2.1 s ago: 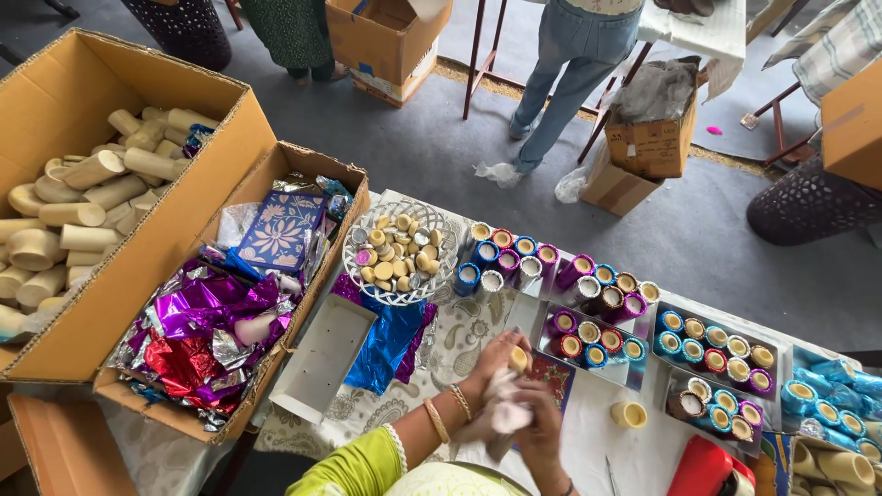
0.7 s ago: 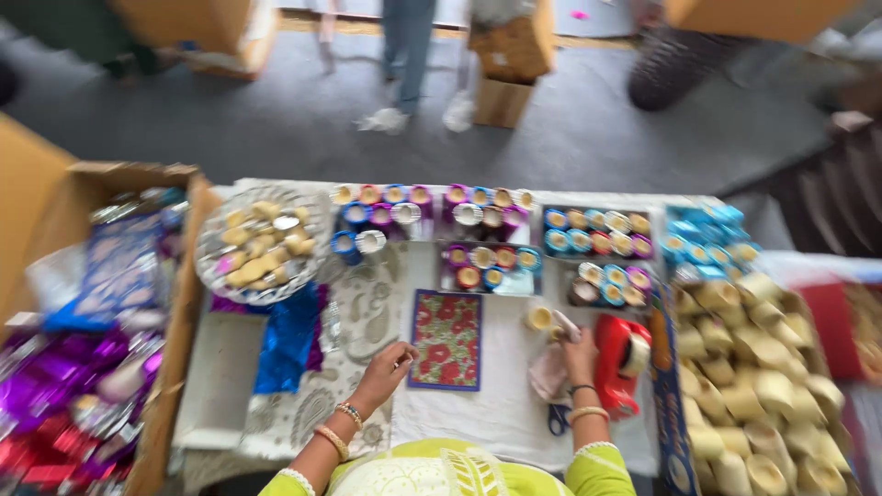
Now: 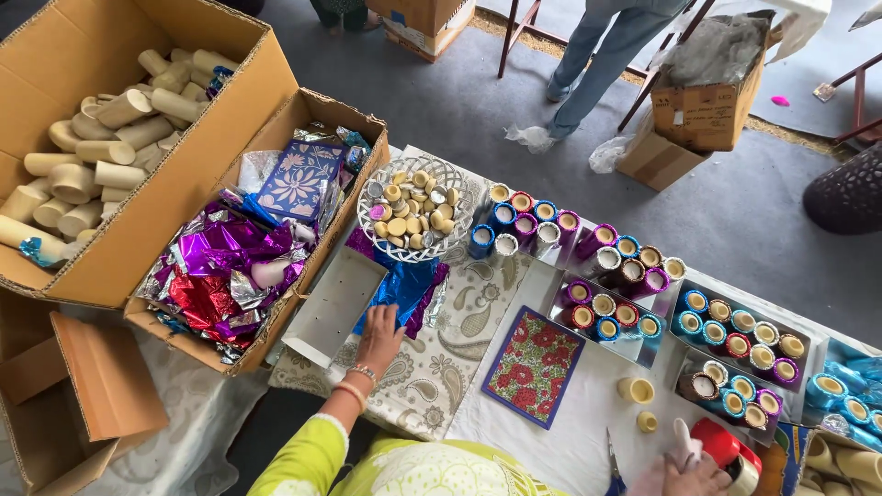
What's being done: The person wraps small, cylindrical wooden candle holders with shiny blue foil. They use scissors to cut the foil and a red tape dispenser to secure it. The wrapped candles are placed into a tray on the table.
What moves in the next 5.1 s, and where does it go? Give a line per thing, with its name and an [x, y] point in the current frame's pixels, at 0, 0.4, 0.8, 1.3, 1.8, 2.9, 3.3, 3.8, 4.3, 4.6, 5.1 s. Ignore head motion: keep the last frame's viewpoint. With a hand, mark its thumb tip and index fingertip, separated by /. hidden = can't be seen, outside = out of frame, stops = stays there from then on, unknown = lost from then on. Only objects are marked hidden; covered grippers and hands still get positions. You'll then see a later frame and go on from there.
blue foil sheet with silver back: [404, 287] [410, 276] [417, 283] [450, 329] [521, 384] [541, 398] [547, 370] [546, 365] [554, 368] [552, 370] [546, 366]
pale pink cloth: [675, 455] [647, 449] [657, 461] stops
left hand: [403, 327]/[397, 308] [397, 306]/[396, 306] [395, 323]/[395, 319] [438, 367]/[439, 364] [369, 338]/[386, 324] [516, 339]/[516, 332] [504, 344]/[519, 334] [486, 347]/[500, 318] [502, 389]/[519, 350] [498, 391]/[507, 345] [486, 402]/[508, 372]
right hand: [655, 438]/[685, 442] [632, 432]/[665, 419] [543, 383]/[553, 366] [464, 366]/[454, 346] [532, 420]/[543, 419] [578, 406]/[584, 390] [604, 390]/[614, 377] [564, 410]/[571, 388] [527, 431]/[546, 401] [564, 433]/[573, 420] [541, 399]/[566, 375]

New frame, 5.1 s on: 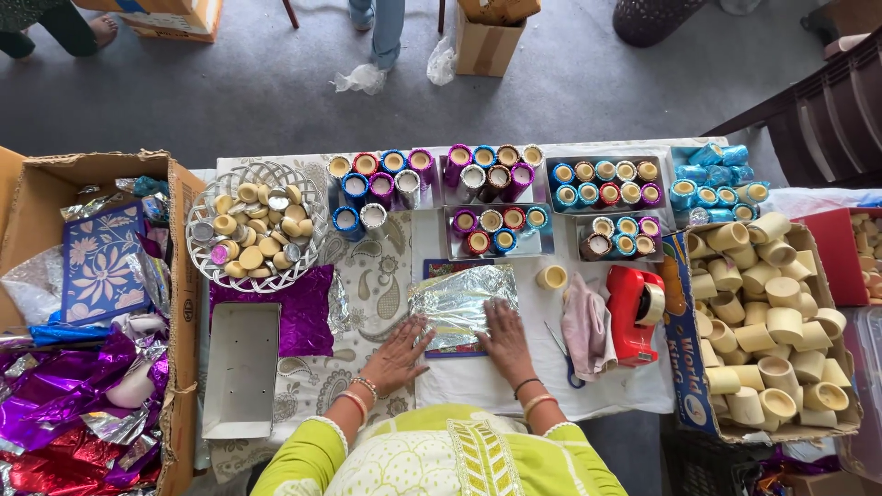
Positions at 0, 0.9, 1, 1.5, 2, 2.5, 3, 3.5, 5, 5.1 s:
blue foil sheet with silver back: [463, 303] [482, 299] [482, 300] [484, 319] [471, 317] [465, 311] [460, 298] [461, 292] [460, 338] [461, 341]
left hand: [429, 365]/[434, 328] [424, 307]/[423, 295] [427, 312]/[431, 298] [447, 309]/[446, 302] [442, 293]/[446, 289] [434, 296]/[437, 280] [428, 292]/[433, 279] [425, 290]/[427, 275] [417, 268]/[416, 274] [419, 269]/[413, 267]
right hand: [474, 333]/[484, 300] [469, 362]/[460, 331] [470, 360]/[462, 336] [513, 320]/[508, 318] [519, 310]/[513, 302] [512, 311]/[512, 293] [499, 301]/[510, 271] [493, 304]/[492, 284] [499, 290]/[500, 291] [500, 290]/[501, 291]

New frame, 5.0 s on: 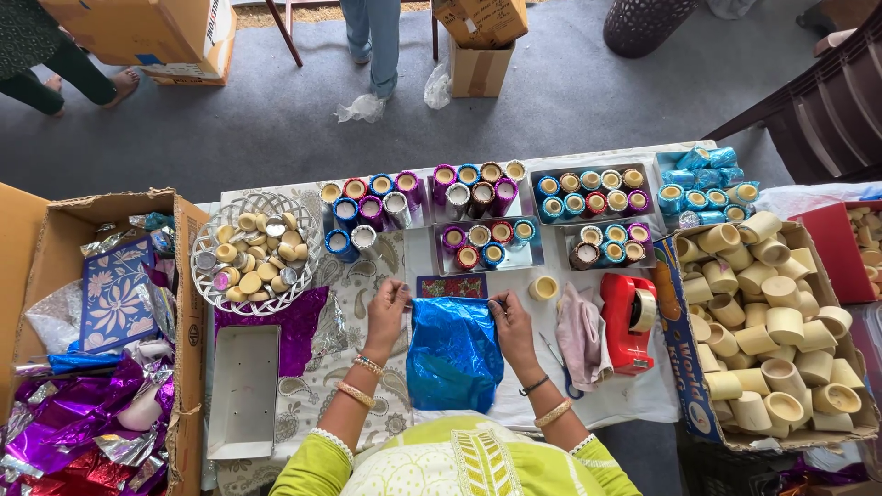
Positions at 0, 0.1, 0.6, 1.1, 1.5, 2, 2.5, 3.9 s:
blue foil sheet with silver back: [453, 353] [455, 355] [455, 363] [450, 332] [441, 321] [429, 335] [419, 336] [424, 343]
blue-handled scissors: [564, 369] [564, 369] [564, 369] [564, 369] [564, 356] [547, 366] [529, 374] [497, 337]
left hand: [407, 286]/[408, 292] [408, 287]/[403, 285] [470, 300]/[460, 301] [465, 295]/[457, 291] [449, 287]/[445, 285] [435, 289]/[431, 288] [437, 301]/[432, 296] [456, 326]/[455, 314]
right hand: [489, 303]/[490, 304] [490, 303]/[491, 304] [488, 304]/[487, 305] [567, 383]/[567, 368] [566, 389]/[562, 366] [549, 404]/[545, 383] [528, 405]/[530, 361] [515, 366]/[494, 345]

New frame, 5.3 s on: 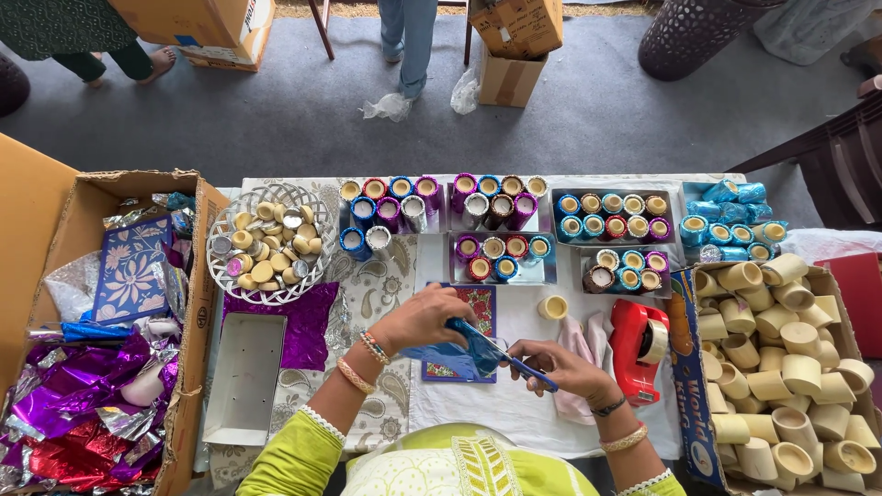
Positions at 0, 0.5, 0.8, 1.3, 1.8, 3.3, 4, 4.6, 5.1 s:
blue foil sheet with silver back: [458, 354] [462, 363] [472, 359] [469, 338] [472, 358] [437, 368] [456, 352] [489, 352] [488, 350]
blue-handled scissors: [513, 362] [507, 360] [509, 363] [511, 365] [509, 364] [540, 357] [562, 379] stops
small foil offcut: hidden hidden hidden hidden hidden hidden [437, 298] [364, 372] [135, 475]
left hand: [465, 348]/[470, 328] [466, 349]/[464, 332] [468, 351]/[468, 335] [464, 336]/[478, 290] [469, 346]/[489, 296] [464, 330]/[472, 299] [447, 305]/[431, 303] [365, 368]/[361, 358] outside/[146, 486]
right hand: [524, 388]/[506, 363] [523, 385]/[501, 366] [518, 385]/[500, 364] [524, 391]/[501, 366] [514, 383]/[499, 366] [527, 380]/[534, 347] [483, 353]/[480, 328] [507, 346]/[506, 338] [505, 345]/[503, 339]

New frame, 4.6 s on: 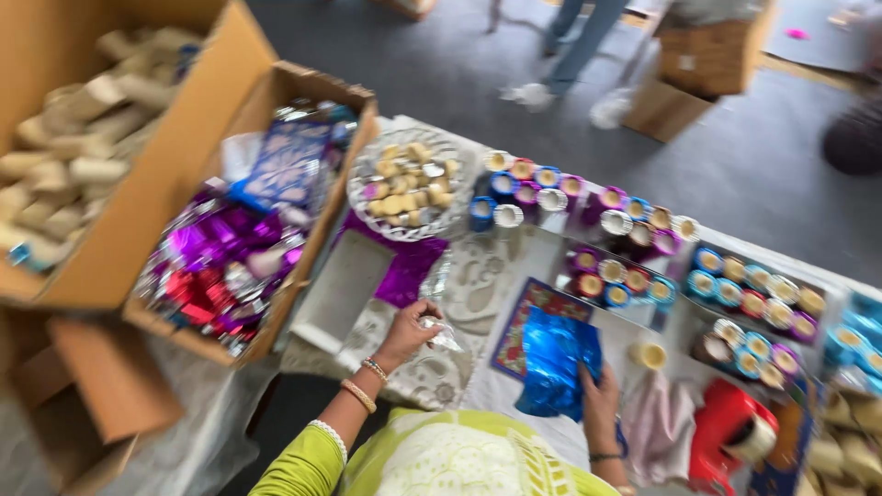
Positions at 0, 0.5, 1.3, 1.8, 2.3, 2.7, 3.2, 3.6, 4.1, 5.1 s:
blue foil sheet with silver back: [558, 362] [553, 361] [548, 361] [548, 353] [554, 350] [566, 348] [563, 345] [570, 344] [574, 349] [585, 344]
small foil offcut: [440, 331] [227, 334] hidden hidden hidden hidden hidden hidden hidden hidden
left hand: [442, 327]/[441, 317] [227, 357]/[232, 348] [241, 348]/[233, 336] [235, 355]/[228, 353] [242, 347]/[234, 350] [276, 324]/[268, 330] [527, 365]/[538, 352] [528, 354]/[537, 345] [539, 347]/[548, 334] [545, 342]/[545, 334]
right hand: [580, 364]/[580, 356] [572, 362]/[572, 357] [572, 362]/[573, 357] [577, 361]/[581, 351] [586, 360]/[591, 346] [593, 358]/[598, 347] [589, 351]/[595, 343] [596, 377]/[608, 374] [596, 383]/[595, 369] [606, 383]/[608, 368]

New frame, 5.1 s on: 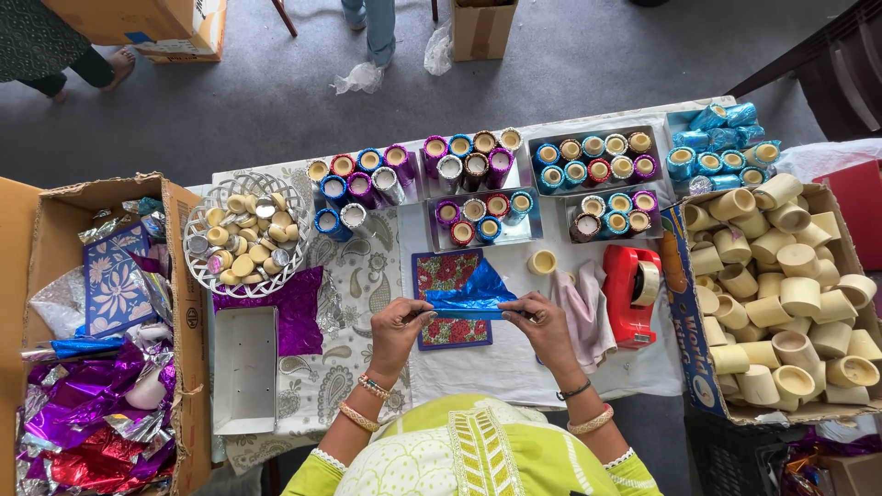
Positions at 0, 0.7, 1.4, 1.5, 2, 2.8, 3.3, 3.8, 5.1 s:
blue foil sheet with silver back: [469, 296] [461, 323] [463, 330] [470, 326] [442, 340] [420, 335] [421, 330] [422, 334] [419, 341]
blue-handled scissors: [548, 337] [548, 337] [548, 337] [548, 337] [543, 328] [523, 348] [517, 357] [514, 354] [506, 345]
left hand: [433, 315]/[430, 308] [420, 307]/[417, 309] [463, 305]/[441, 286] [475, 312]/[461, 293] [464, 310]/[457, 303] [448, 315]/[446, 306] [445, 316]/[445, 308] [444, 317]/[445, 307] [455, 329]/[452, 315]
right hand: [503, 319]/[498, 305] [507, 313]/[506, 313] [489, 310]/[489, 311] [487, 311]/[486, 311] [538, 344]/[544, 335] [535, 366]/[515, 338] [538, 374]/[512, 357] [535, 367]/[511, 354] [524, 369]/[499, 348]

